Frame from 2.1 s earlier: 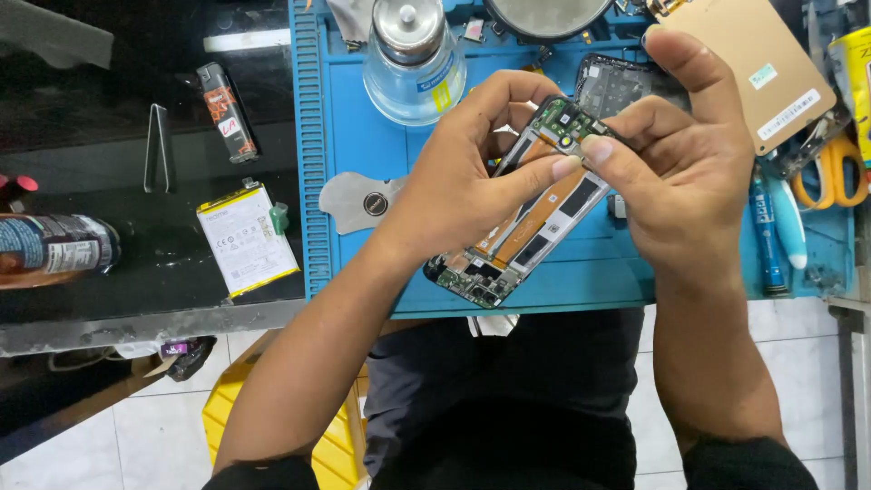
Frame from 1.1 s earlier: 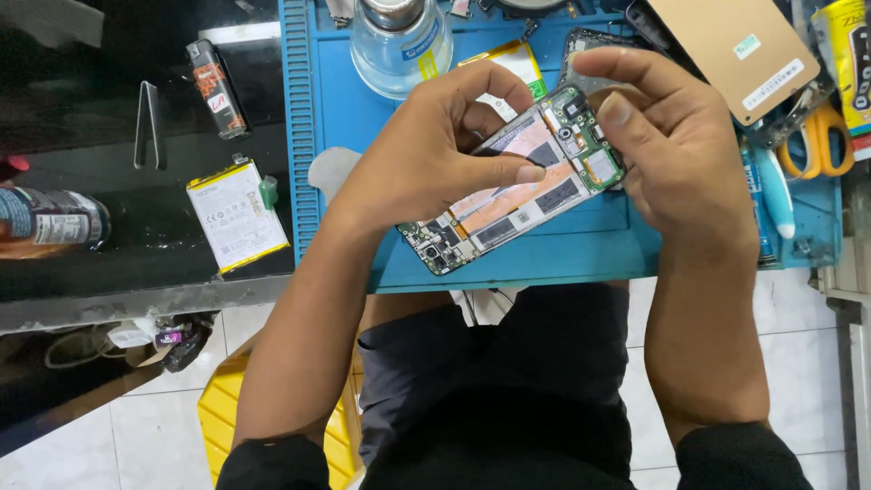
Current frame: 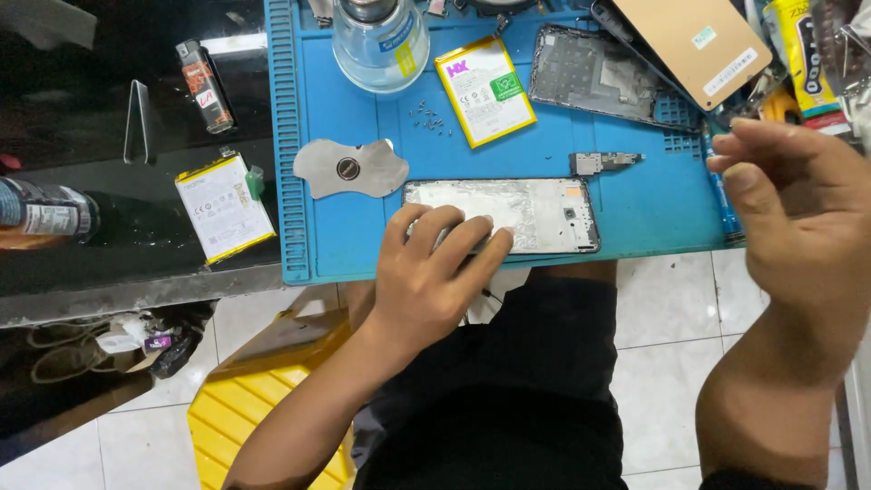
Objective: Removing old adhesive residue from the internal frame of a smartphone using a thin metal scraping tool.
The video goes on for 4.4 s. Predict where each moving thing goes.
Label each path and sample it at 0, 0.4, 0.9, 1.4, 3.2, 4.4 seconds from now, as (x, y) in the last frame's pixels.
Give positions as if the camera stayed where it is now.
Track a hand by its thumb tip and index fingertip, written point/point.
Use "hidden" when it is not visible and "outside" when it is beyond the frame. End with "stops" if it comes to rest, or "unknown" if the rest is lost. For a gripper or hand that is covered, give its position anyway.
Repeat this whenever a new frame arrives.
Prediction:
disassembled smartphone frame: (501, 216) (495, 237) (494, 237) (500, 213) stops
left hand: (491, 230)/(504, 235) (462, 248)/(485, 219) (492, 297)/(493, 195) (513, 265)/(490, 185) (513, 261)/(487, 176) (464, 259)/(447, 158)
right hand: (726, 170)/(740, 126) (611, 179)/(612, 140) (707, 132)/(724, 110) unknown

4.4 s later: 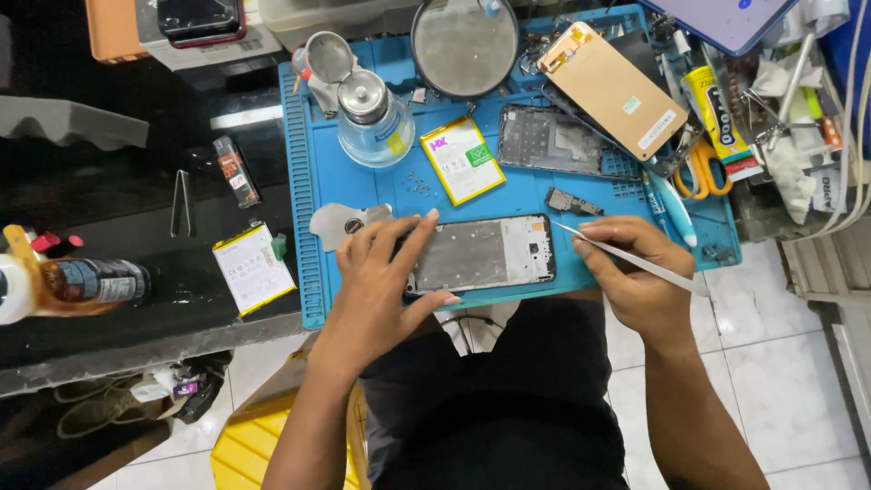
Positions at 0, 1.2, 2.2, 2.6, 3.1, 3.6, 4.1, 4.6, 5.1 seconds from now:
disassembled smartphone frame: (479, 253) (452, 239) (446, 239) (445, 242) stops
silver metal tweezers: (631, 259) (620, 282) (595, 281) (581, 288) (582, 291) (590, 291) (578, 292) (586, 295) (578, 296)
left hand: (453, 297)/(433, 217) (448, 280)/(344, 192) (450, 286)/(377, 199) (468, 278)/(391, 211) (436, 256)/(393, 230) stops
right hand: (579, 242)/(585, 234) (561, 257)/(561, 251) (545, 247)/(548, 248) (540, 251)/(543, 254) (540, 252)/(545, 254) (545, 255)/(553, 257) (538, 252)/(543, 258) stops

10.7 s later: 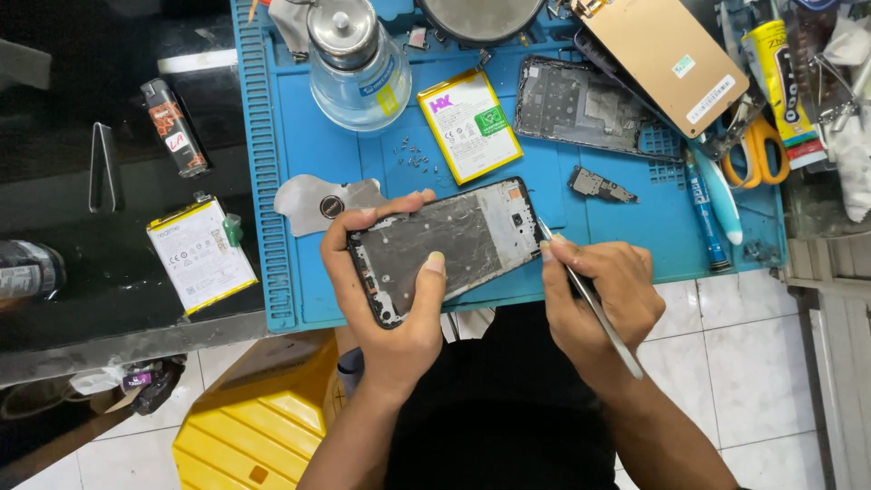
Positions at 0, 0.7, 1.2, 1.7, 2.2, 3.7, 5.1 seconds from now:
silver metal tweezers: (589, 298) (591, 289) (595, 283) (604, 293) (614, 287) (592, 284) (594, 294)
left hand: (429, 258)/(377, 220) (428, 260)/(379, 221) (428, 259)/(377, 220) (429, 258)/(376, 218) (427, 259)/(377, 219) (428, 259)/(378, 220) (419, 254)/(379, 188)

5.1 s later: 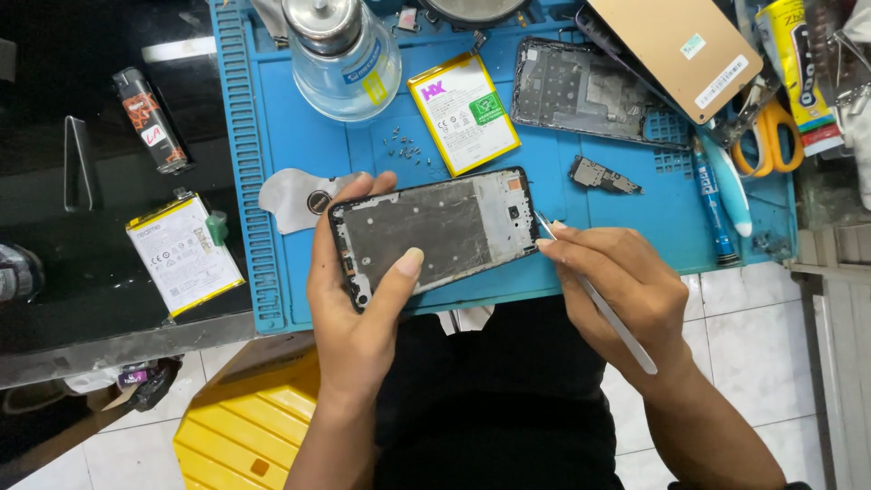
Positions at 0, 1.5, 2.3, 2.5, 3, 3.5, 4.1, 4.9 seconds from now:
silver metal tweezers: (595, 293) (591, 298) (580, 296) (581, 309) (580, 298) (582, 308) (592, 305) (583, 291)
left hand: (409, 254)/(366, 184) (447, 279)/(376, 188) stops

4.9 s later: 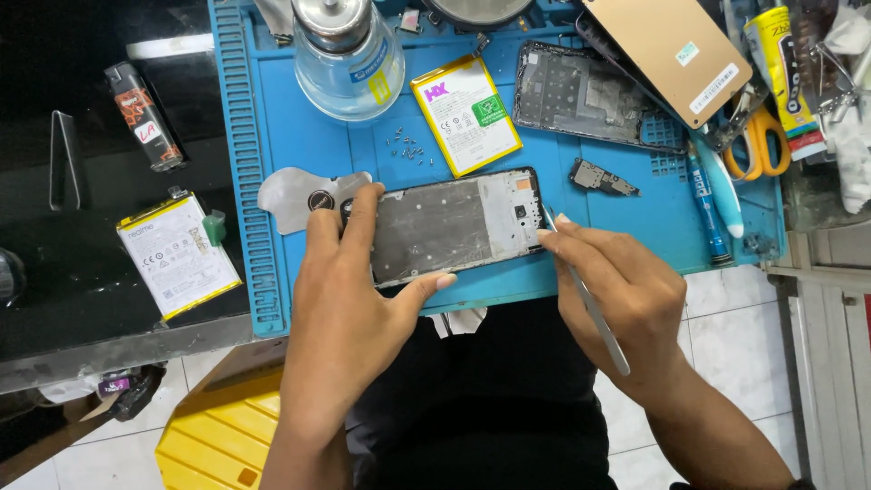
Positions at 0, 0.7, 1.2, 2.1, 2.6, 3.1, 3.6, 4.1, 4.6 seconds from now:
disassembled smartphone frame: (445, 229) (445, 229) (444, 230) (442, 229) (443, 228) (445, 235) (439, 262) stops
silver metal tweezers: (585, 290) (586, 286) (588, 306) (594, 304) (591, 309) (592, 277) (661, 263) (615, 290) (640, 262)
left hand: (449, 277)/(378, 185) (449, 277)/(379, 185) (448, 278)/(378, 183) (447, 278)/(375, 184) (449, 279)/(377, 183) (448, 299)/(331, 180) (444, 329)/(360, 209) (444, 321)/(368, 201) (444, 322)/(371, 200)
right hand: (556, 245)/(547, 237) (553, 238)/(546, 231) (555, 254)/(547, 244) (595, 269)/(550, 234) (597, 278)/(552, 230) (590, 245)/(548, 207) (573, 231)/(581, 220) (554, 250)/(557, 245) (560, 247)/(576, 225)

